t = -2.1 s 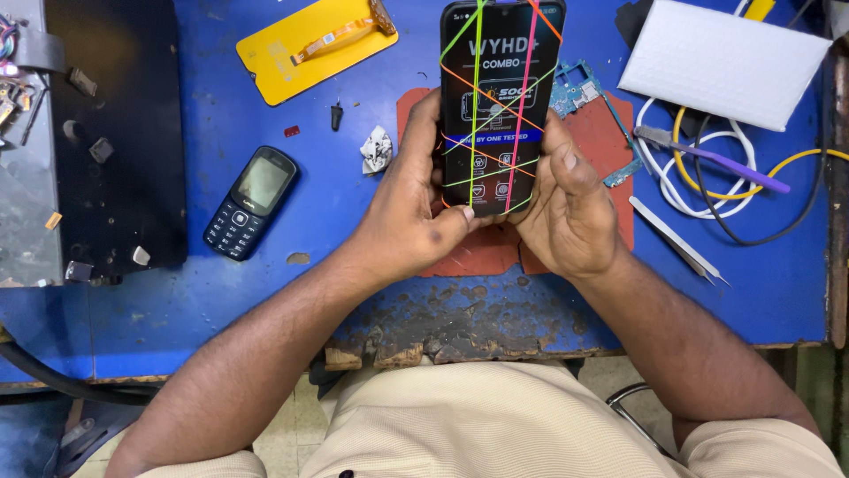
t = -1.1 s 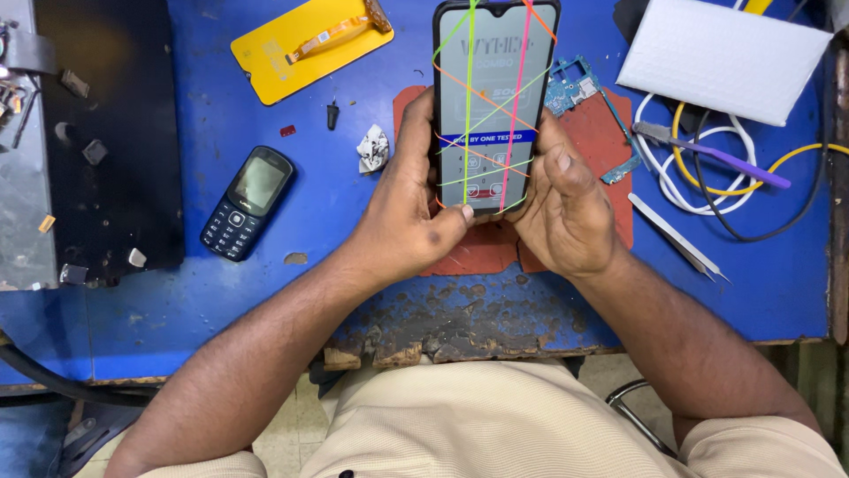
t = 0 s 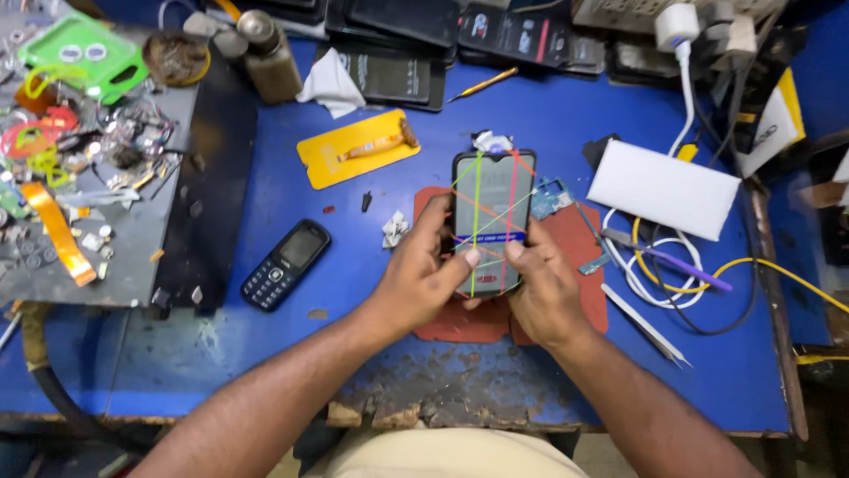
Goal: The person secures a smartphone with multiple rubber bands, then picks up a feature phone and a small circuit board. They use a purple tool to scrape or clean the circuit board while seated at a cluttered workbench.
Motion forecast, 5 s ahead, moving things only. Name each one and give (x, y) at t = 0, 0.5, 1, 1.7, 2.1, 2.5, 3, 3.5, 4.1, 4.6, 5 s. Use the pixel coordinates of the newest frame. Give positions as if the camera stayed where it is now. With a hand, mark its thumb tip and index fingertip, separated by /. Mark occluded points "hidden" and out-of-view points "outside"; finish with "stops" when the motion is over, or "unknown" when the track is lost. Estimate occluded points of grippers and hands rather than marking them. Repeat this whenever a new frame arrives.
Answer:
smartphone wrapped in rubber bands: (492, 222) (487, 209) (448, 162) (361, 145) stops
black smartphone with home button: (515, 37) (515, 37) (515, 37) (515, 37) (522, 28) (553, 4) (577, 117) (446, 208) (411, 198) (421, 206) (432, 204)
clear screen film with red stripe: (515, 37) (515, 37) (515, 37) (515, 37) (519, 28) (553, 4) (577, 117) (446, 207) (412, 194) (423, 203) (433, 201)
left hand: (474, 258)/(475, 203) (479, 243)/(488, 226) (524, 316)/(501, 310) (521, 313)/(491, 306) (517, 309)/(486, 304) (523, 308)/(491, 305) (500, 261)/(501, 248) (392, 186)/(479, 175) (346, 157)/(439, 144) (360, 163)/(452, 166) (371, 165)/(450, 162)
right hand: (516, 245)/(491, 213) (486, 261)/(529, 183) (480, 205)/(512, 124) (429, 116)/(425, 59) (536, 73)/(537, 1) (552, 62)/outside (551, 162)/(615, 71) (430, 275)/(500, 155) (467, 270)/(468, 225) (470, 250)/(453, 231) (457, 273)/(438, 256)

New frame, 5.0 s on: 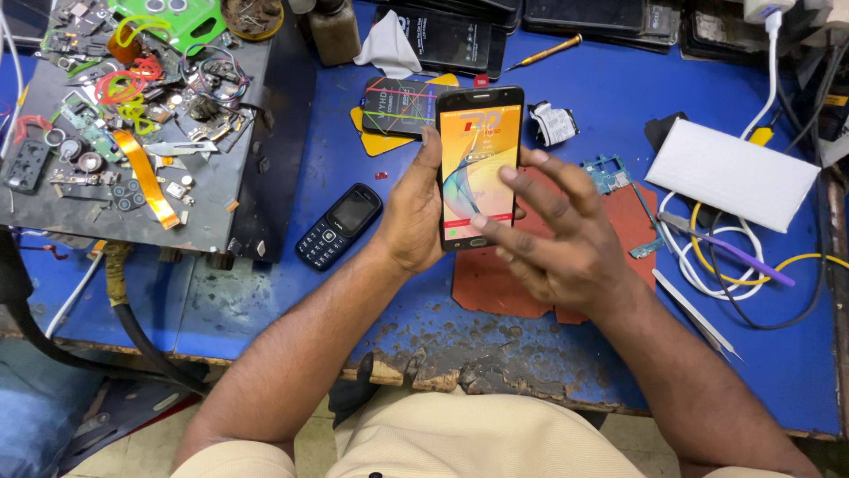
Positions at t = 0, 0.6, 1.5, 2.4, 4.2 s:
black smartphone with home button: (479, 167) (510, 201) (371, 108) (570, 109) hidden
clear screen film with red stripe: (479, 167) (505, 200) (516, 305) (560, 250) (562, 221)
left hand: (421, 132)/(496, 135) (462, 155)/(535, 168) (302, 68)/(394, 47) (443, 126)/(492, 120) (545, 248)/(547, 214)
right hand: (496, 242)/(479, 223) (581, 162)/(589, 126) (584, 286)/(573, 282) (549, 202)/(568, 82) outside

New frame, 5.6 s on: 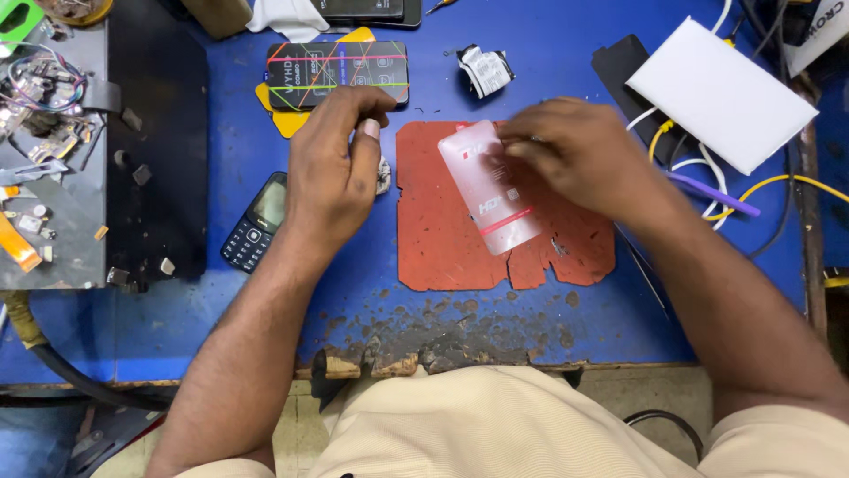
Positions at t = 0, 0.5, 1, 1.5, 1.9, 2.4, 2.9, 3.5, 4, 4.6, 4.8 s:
clear screen film with red stripe: (488, 186) (490, 198) (562, 158) (654, 106) stops
black keypad feature phone: (259, 222) (259, 222) (259, 222) (259, 222) (259, 222) (259, 222) (261, 200) (420, 148) (453, 166) stops
small blue circuit board: (542, 109) (542, 109) (542, 109) (498, 130) (483, 134) (420, 242) (412, 249) (438, 253) stops
small crumpled paper wad: (383, 175) (383, 175) hidden hidden hidden (223, 115) (232, 121) stops
left hand: (371, 122)/(386, 102) (386, 133)/(404, 101) (372, 118)/(384, 89) (360, 193)/(362, 163) (271, 117)/(278, 99) (243, 154)/(236, 143) (291, 217)/(251, 158) (435, 136)/(408, 77) (441, 180)/(436, 104) (437, 195)/(434, 104) (438, 199)/(436, 99)
right hand: (523, 147)/(516, 124) (481, 144)/(483, 131) unknown

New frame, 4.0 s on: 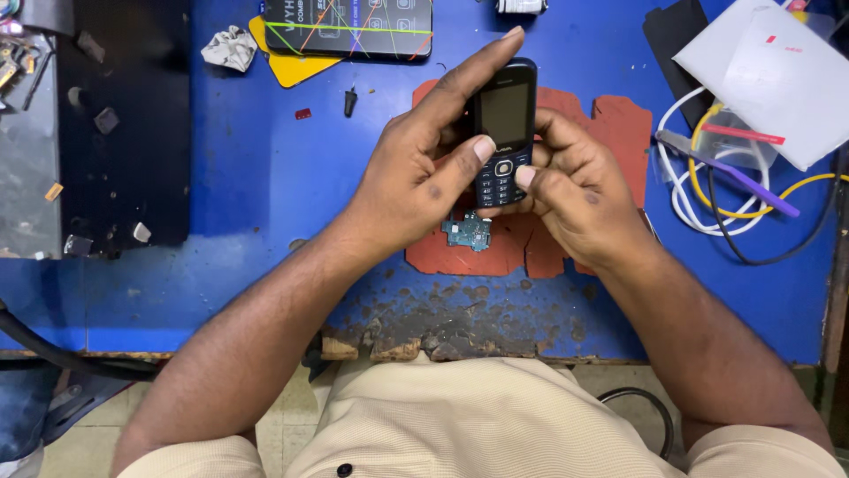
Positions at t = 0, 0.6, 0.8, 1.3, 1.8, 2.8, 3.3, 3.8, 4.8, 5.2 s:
black keypad feature phone: (504, 135) (505, 137) (505, 135) (501, 136) (511, 132) (507, 135) (503, 133) (505, 135) (474, 116) outside
left hand: (483, 150)/(494, 55) (475, 167)/(492, 53) (475, 172)/(495, 47) (471, 173)/(492, 43) (478, 170)/(495, 51) (476, 170)/(494, 48) (473, 171)/(491, 43) (477, 169)/(493, 49) (447, 90)/(441, 21) outside
right hand: (523, 170)/(502, 118) (521, 173)/(502, 122) (522, 171)/(503, 122) (518, 179)/(500, 120) (505, 204)/(513, 98) (510, 188)/(505, 112) (507, 195)/(504, 105) (524, 173)/(503, 112) (523, 158)/(523, 93) (562, 109)/(563, 79)

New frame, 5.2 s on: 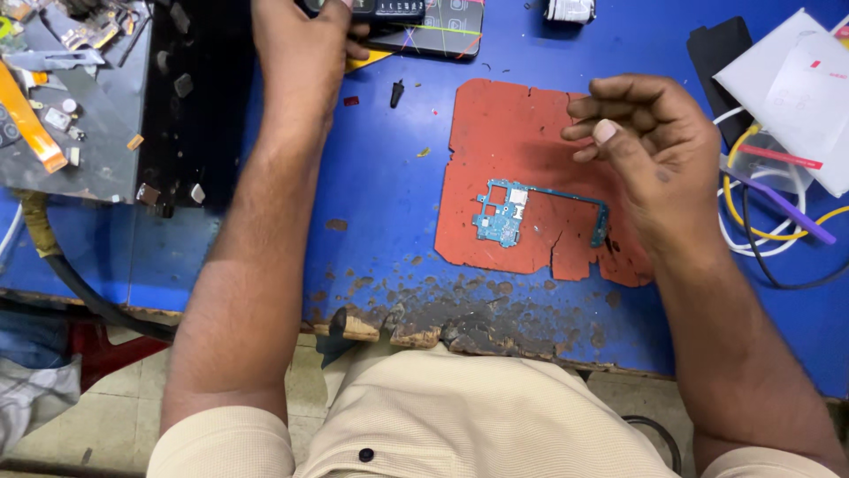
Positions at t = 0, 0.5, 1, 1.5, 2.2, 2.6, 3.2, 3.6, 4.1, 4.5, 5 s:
crumpled black and white glue tube: (569, 11) (569, 11) (595, 77) (617, 134) (572, 159) (571, 161) (583, 154) (567, 182) (532, 143) (359, 153) (336, 154)
small black glue cap: (397, 93) (443, 100) (491, 108) (542, 117) (553, 133) (552, 136) (543, 149) (538, 157) (514, 85) (382, 115) (390, 126)
left hand: outside (408, 105)/(387, 78) (472, 66)/(445, 51) (524, 113)/(522, 102) (532, 138)/(524, 126) (533, 140)/(526, 127) (535, 130)/(522, 124) (536, 155)/(526, 149) (548, 141)/(567, 111) (373, 153)/(352, 126) (462, 209)/(467, 173)
right hand: (599, 124)/(601, 97) (540, 210)/(542, 193) unknown

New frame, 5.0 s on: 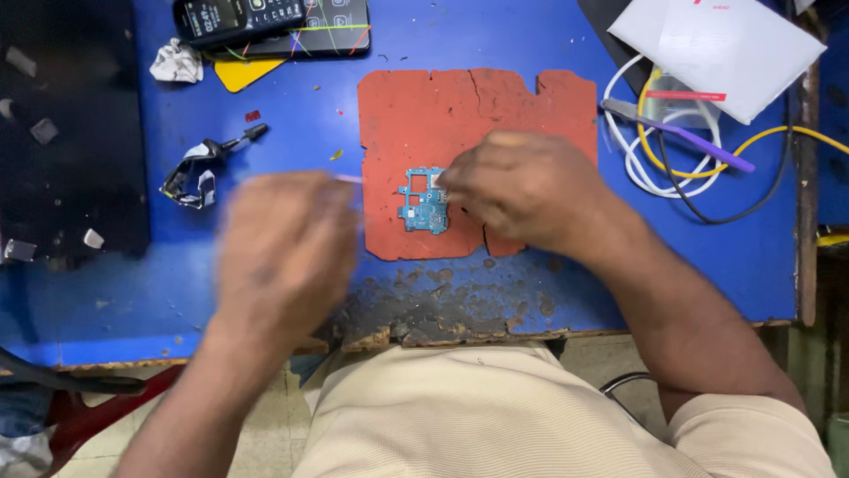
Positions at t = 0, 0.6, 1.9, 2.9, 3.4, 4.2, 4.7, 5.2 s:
small blue circuit board: (426, 203) (448, 178) (443, 187) (447, 182) (448, 182) (445, 179) stops
purple toothbrush: (682, 134) (651, 85) (550, 136) (538, 144) (538, 152) (533, 158) (457, 181) (455, 181)
left hand: (350, 209)/(342, 171) (435, 209)/(463, 127) (433, 214)/(437, 138) (442, 216)/(440, 138) (443, 219)/(442, 139) (439, 222)/(440, 133) (411, 161)/(448, 102) (423, 139)/(437, 134)
right hand: (464, 189)/(459, 173) (649, 102)/(652, 70) (511, 178)/(493, 159) (483, 207)/(462, 194) (492, 212)/(466, 197) (507, 209)/(477, 192) (499, 208)/(474, 192) (498, 207)/(473, 193)

